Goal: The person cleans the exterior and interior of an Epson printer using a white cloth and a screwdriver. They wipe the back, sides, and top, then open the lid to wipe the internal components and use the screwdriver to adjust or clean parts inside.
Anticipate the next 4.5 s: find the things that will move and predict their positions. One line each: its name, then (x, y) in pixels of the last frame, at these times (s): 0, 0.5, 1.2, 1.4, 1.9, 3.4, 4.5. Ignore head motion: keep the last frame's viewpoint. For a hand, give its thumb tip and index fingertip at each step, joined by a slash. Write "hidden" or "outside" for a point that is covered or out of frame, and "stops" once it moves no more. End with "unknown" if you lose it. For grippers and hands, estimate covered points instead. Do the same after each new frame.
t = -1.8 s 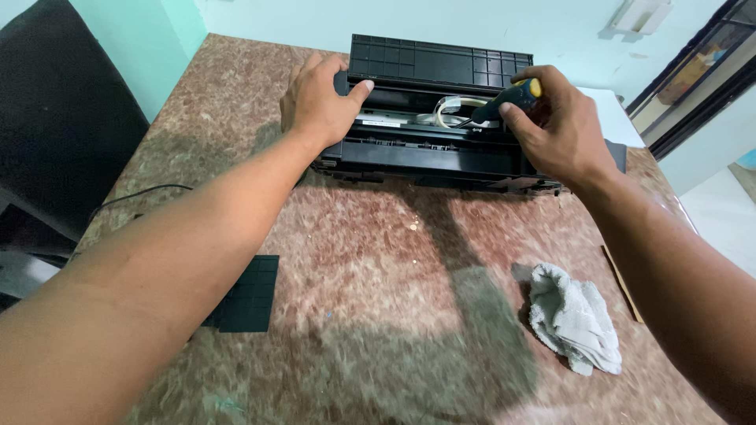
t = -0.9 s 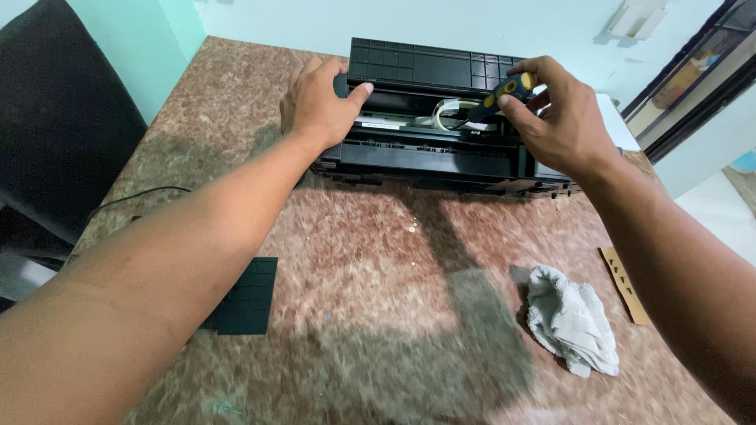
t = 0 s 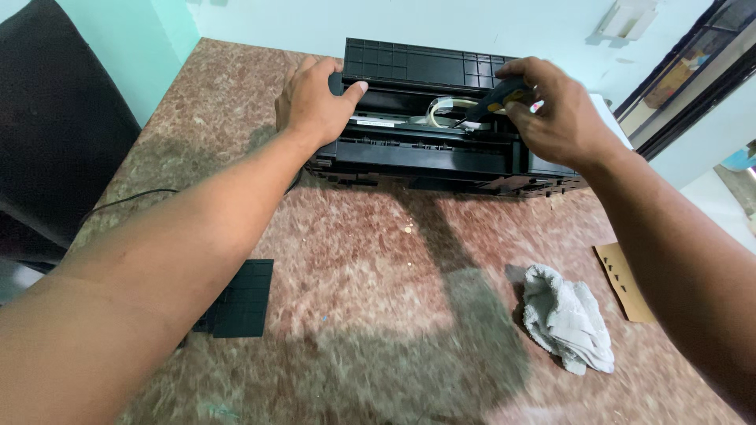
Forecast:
right hand: (506, 108)/(503, 78) (506, 99)/(498, 68) (496, 82)/(496, 72) (502, 83)/(497, 76) (499, 81)/(511, 80) (485, 99)/(494, 73) (481, 105)/(503, 92)

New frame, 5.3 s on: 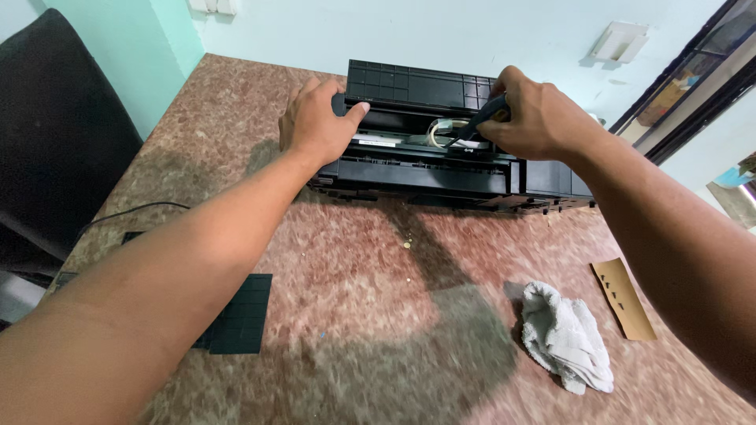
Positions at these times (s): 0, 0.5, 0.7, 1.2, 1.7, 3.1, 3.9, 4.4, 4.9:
blue and yellow screwdriver: (482, 116) (479, 116) (475, 115) (477, 115) (475, 117) (483, 111) (484, 76) (408, 117) (402, 118)
left hand: (363, 109)/(343, 98) (364, 110)/(342, 97) (364, 110)/(342, 95) (363, 109)/(343, 95) (363, 110)/(342, 98) (363, 110)/(343, 98) (343, 97)/(341, 96) (341, 104)/(338, 101) (340, 105)/(338, 103)
right hand: (484, 129)/(502, 97) (479, 127)/(504, 109) (473, 125)/(495, 98) (474, 130)/(496, 97) (471, 133)/(493, 98) (482, 108)/(508, 104) (505, 61)/(513, 63) (408, 114)/(426, 103) (399, 122)/(419, 108)

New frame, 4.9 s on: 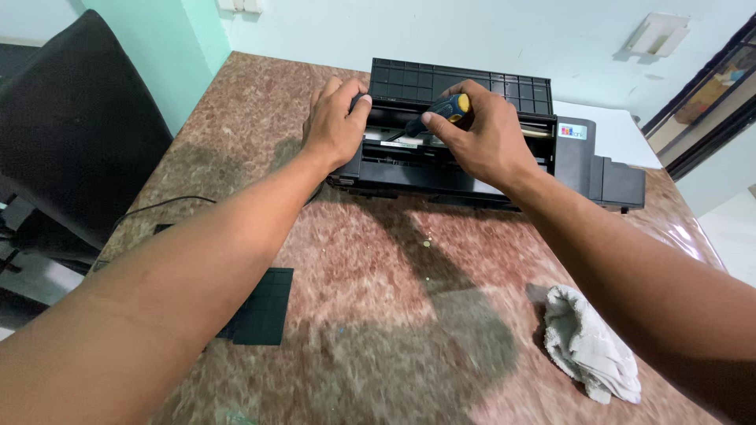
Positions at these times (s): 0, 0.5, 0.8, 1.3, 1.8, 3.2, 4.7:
blue and yellow screwdriver: (430, 116) (426, 117) (418, 118) (413, 110) (413, 114) (408, 143) (419, 143)
left hand: (367, 102)/(364, 99) (367, 101)/(364, 98) (368, 100)/(366, 97) (357, 98)/(364, 91) (356, 101)/(362, 94) (357, 113)/(362, 104) (359, 117)/(362, 108)
right hand: (427, 119)/(447, 106) (416, 123)/(437, 106) (410, 128)/(430, 101) (418, 112)/(429, 93) (404, 117)/(441, 103) (409, 156)/(439, 139) (421, 141)/(451, 135)

